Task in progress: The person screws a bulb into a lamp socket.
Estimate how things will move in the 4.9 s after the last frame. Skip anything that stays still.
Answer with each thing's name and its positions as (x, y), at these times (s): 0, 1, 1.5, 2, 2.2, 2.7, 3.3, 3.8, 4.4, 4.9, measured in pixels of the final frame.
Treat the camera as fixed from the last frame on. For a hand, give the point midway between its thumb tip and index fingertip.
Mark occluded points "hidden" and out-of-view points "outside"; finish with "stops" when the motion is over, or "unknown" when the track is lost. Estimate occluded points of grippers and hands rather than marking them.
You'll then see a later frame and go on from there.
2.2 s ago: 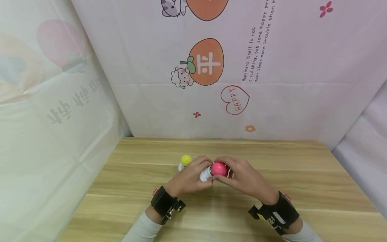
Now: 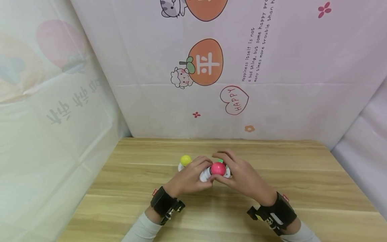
pink light bulb: (218, 169) (217, 170) (217, 169) (218, 169) (218, 169) (220, 169) (219, 167) (221, 165) (227, 163) (236, 158)
white lamp socket: (205, 175) (204, 175) (205, 175) (205, 175) (206, 176) (207, 176) (207, 174) (212, 175) (222, 174) (233, 168)
right hand: (216, 169) (216, 172) (216, 172) (217, 172) (218, 173) (220, 172) (218, 170) (221, 166) (228, 165) (237, 160)

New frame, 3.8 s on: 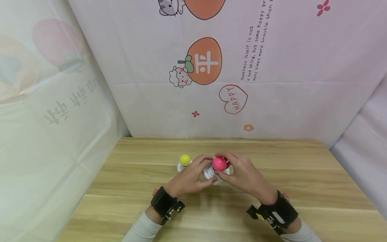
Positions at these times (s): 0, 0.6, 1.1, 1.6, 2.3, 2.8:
pink light bulb: (220, 164) (226, 162) (235, 157) (242, 156) (248, 159) (250, 162)
white lamp socket: (211, 174) (221, 174) (232, 168) (240, 166) (246, 169) (248, 171)
right hand: (220, 166) (227, 164) (236, 160) (243, 157) (248, 160) (250, 163)

